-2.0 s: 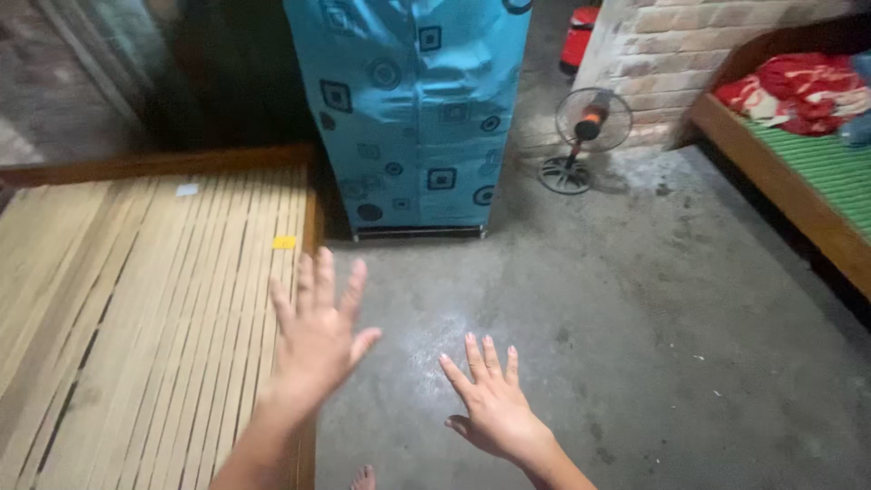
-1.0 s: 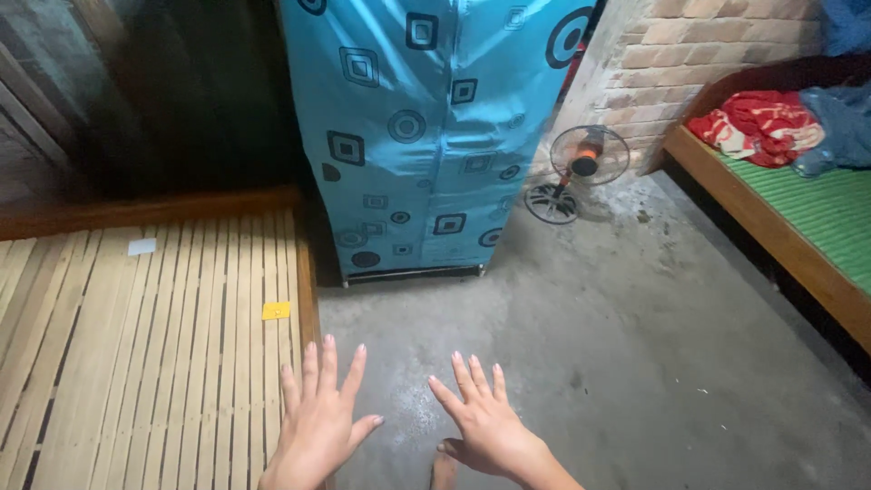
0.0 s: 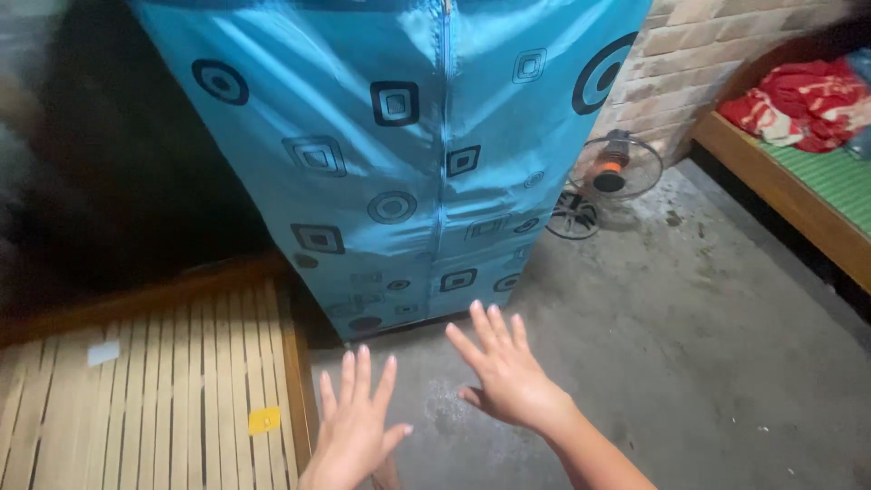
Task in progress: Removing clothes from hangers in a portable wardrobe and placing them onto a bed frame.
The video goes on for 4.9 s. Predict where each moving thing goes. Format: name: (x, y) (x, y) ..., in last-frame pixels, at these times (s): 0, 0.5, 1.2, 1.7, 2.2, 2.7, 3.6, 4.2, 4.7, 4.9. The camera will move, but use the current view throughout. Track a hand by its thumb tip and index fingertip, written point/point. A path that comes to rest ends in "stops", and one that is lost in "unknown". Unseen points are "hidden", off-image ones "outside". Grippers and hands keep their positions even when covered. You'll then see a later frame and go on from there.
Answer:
blue fabric zip-up wardrobe: (415, 163) (415, 163) (415, 163) (410, 146) (408, 144) (416, 141) (461, 125) (471, 103) (457, 101) (438, 74)
left hand: (406, 434)/(389, 357) (359, 356)/(357, 290) (409, 118)/(408, 76) (435, 39)/(432, 34) (433, 38)/(423, 37) (436, 42)/(426, 38) (492, 53)/(469, 66) (498, 56)/(476, 68) (482, 57)/(476, 59) (386, 69)/(383, 64)
right hand: (462, 397)/(450, 326) (405, 300)/(399, 252) (447, 48)/(462, 56) (443, 37)/(453, 45) (444, 39)/(454, 40) (464, 34)/(474, 39) (588, 29)/(592, 35) (679, 1)/(687, 6) (673, 11)/(677, 2) (610, 16)/(612, 23)

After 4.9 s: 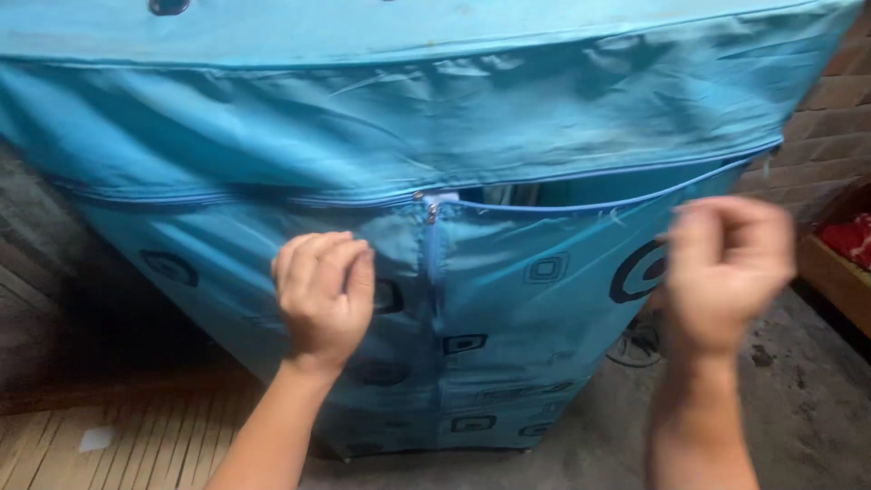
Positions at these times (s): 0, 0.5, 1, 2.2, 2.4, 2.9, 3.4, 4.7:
blue fabric zip-up wardrobe: (435, 259) (410, 255) (416, 277) (403, 282) (415, 286) (423, 292) (424, 298) (432, 327)
left hand: (366, 250)/(361, 247) (377, 240)/(370, 228) (439, 233)/(414, 218) (89, 188)/(74, 192) (169, 223)/(144, 230) (455, 252)/(447, 199) (444, 259)/(454, 254) (434, 386)/(441, 355)
right hand: (698, 205)/(700, 214) (419, 215)/(441, 203) (472, 209)/(466, 217) (493, 225)/(483, 229) (494, 248)/(493, 229) (484, 285)/(477, 287) (456, 262)/(454, 268) (452, 382)/(446, 384)

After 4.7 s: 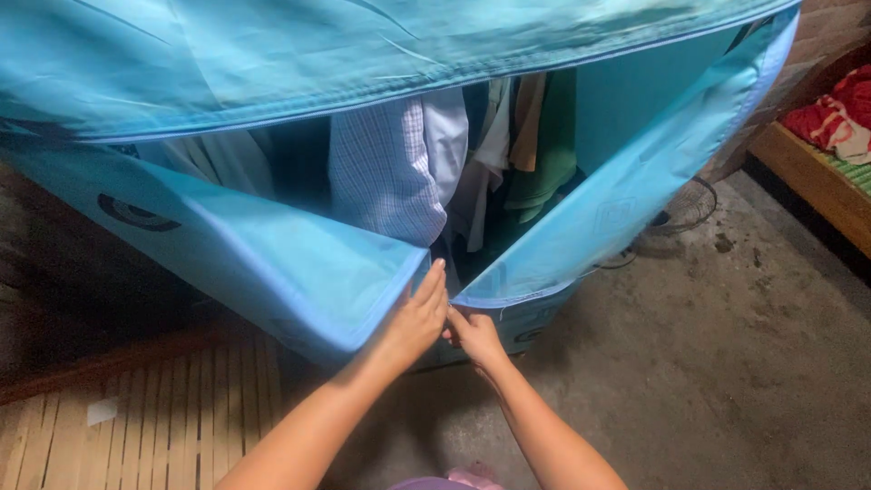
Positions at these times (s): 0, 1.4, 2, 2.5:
blue fabric zip-up wardrobe: (422, 259) (435, 274) (433, 336) (439, 352)
left hand: (434, 314)/(438, 282) (452, 339)/(445, 320) (419, 366)/(422, 354) (400, 399)/(404, 383)
right hand: (449, 309)/(442, 312) (451, 334)/(450, 340) (459, 342)/(465, 342) (464, 351)/(473, 352)

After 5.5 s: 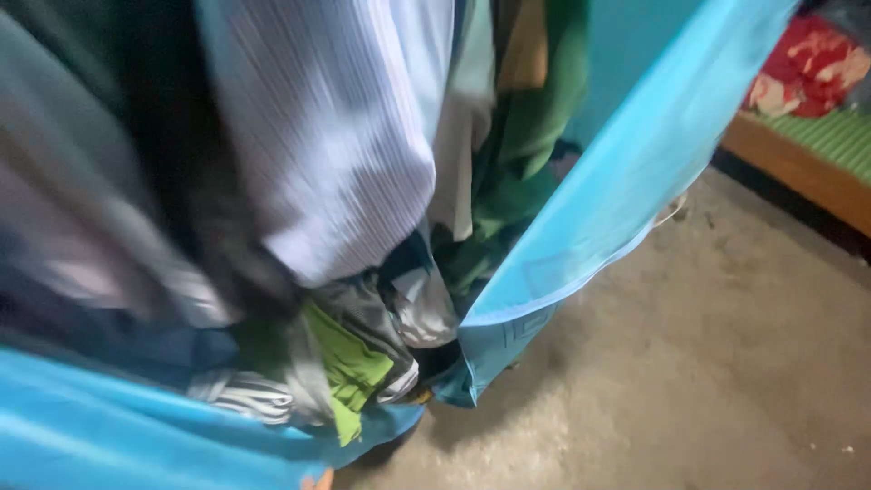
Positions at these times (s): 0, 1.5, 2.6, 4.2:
blue fabric zip-up wardrobe: hidden (413, 235) (402, 169) (378, 173)
black trousers on a hanger: (177, 136) (177, 136) (177, 136) (322, 149)
right hand: (506, 475)/(507, 471) (618, 231)/(648, 221) outside outside

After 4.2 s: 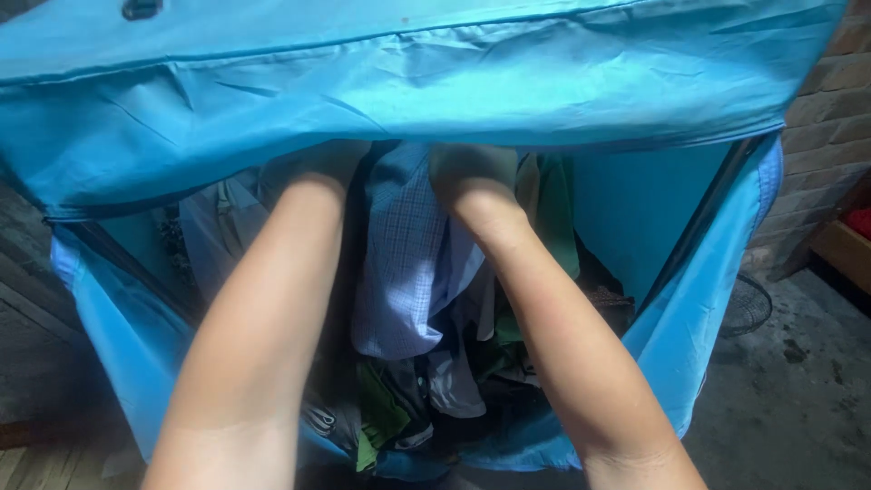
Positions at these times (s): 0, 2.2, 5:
black trousers on a hanger: (347, 252) outside hidden
right hand: (440, 134)/(442, 123) outside unknown

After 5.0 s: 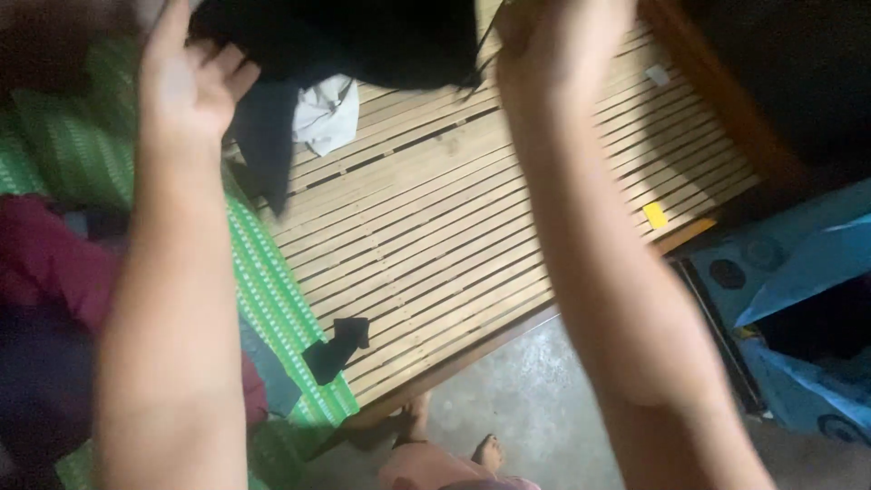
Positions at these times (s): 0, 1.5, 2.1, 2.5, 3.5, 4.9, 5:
blue fabric zip-up wardrobe: (796, 320) (796, 320) (796, 320) (796, 320) (796, 320) outside outside
black trousers on a hanger: (340, 48) (373, 239) (460, 276) hidden hidden hidden hidden
left hand: (189, 9)/(221, 19) (377, 359)/(394, 362) unknown
right hand: outside/(542, 12) (477, 377)/(476, 382) (588, 366)/(590, 361) (848, 457)/(841, 443) outside outside outside

